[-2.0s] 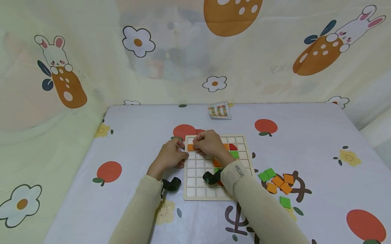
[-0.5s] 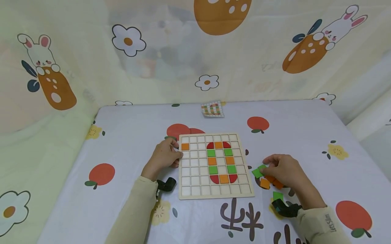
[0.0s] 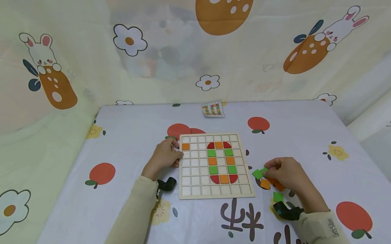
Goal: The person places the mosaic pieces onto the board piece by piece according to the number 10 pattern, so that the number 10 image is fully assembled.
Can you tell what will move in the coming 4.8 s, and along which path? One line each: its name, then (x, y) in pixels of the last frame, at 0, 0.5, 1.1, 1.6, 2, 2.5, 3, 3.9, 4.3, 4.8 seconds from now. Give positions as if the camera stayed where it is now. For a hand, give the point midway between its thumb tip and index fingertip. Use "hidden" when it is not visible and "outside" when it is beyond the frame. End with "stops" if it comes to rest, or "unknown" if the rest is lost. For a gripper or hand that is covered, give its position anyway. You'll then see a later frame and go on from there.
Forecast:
green square tile: (264, 171) (261, 168) (240, 159) (228, 152) (213, 149) (201, 147) (195, 145) stops
right hand: (268, 169) (264, 164) (246, 154) (235, 148) (221, 145) (209, 143) (203, 141) (204, 141) (228, 146) (270, 167)

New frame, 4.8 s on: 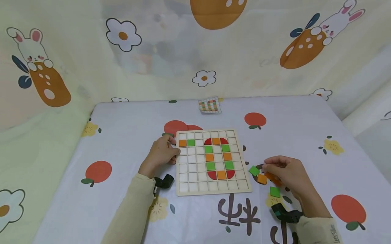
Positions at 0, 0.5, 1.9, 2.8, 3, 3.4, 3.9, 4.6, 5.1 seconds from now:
orange square tile: (278, 169) (278, 169) (263, 160) (219, 153) (209, 150) (199, 147) (192, 148) stops
right hand: (266, 162) (287, 168) (270, 157) (228, 148) (218, 147) (207, 144) (201, 143) (200, 145) (205, 142)

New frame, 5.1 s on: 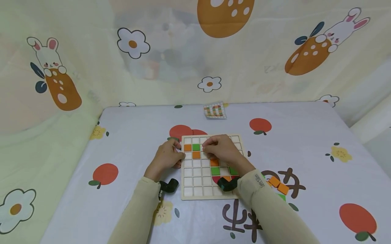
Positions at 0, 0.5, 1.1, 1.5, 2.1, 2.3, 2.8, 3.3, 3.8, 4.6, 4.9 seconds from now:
green square tile: (260, 176) (260, 176) (258, 176) (257, 176) (255, 174) (248, 169) (229, 164) (212, 162) (201, 160) (196, 162) (196, 163)
right hand: (210, 147) (252, 157) (263, 175) (262, 175) (260, 169) (254, 163) (236, 159) (220, 158) (209, 157) (204, 158) (205, 158)

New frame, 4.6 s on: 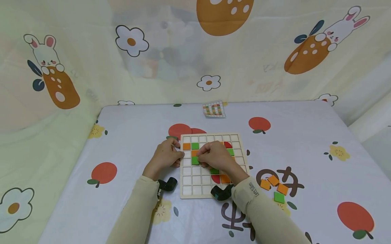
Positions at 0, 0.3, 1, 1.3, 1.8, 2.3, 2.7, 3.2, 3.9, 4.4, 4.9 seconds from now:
orange square tile: (265, 184) (265, 184) (265, 184) (265, 184) (265, 184) (258, 182) (239, 172) (214, 167) (199, 169) stops
right hand: (203, 157) (204, 157) (247, 159) (263, 170) (267, 182) (262, 177) (245, 167) (223, 163) (206, 165) stops

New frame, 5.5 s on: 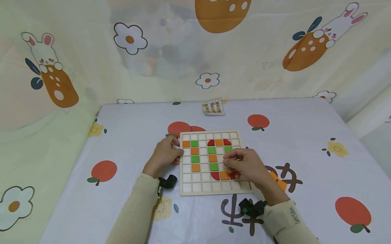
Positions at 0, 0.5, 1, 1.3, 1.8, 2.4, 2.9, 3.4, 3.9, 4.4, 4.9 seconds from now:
green square tile: (278, 193) (278, 193) (278, 195) (274, 196) (252, 186) (219, 175) (203, 175) (197, 176) stops
right hand: (229, 159) (274, 177) (281, 193) (279, 193) (257, 181) (226, 171) (211, 172) (205, 172) (204, 173) (204, 172) (213, 170)

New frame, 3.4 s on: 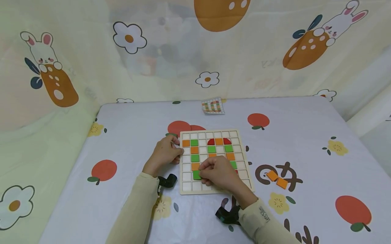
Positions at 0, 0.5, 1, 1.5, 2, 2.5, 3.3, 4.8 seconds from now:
orange square tile: (272, 176) (272, 176) (272, 176) (272, 176) (272, 176) (272, 176) (270, 174) (224, 172)
right hand: (205, 171) (204, 172) (204, 171) (213, 169) (255, 163) (271, 170) (272, 171) (232, 166)

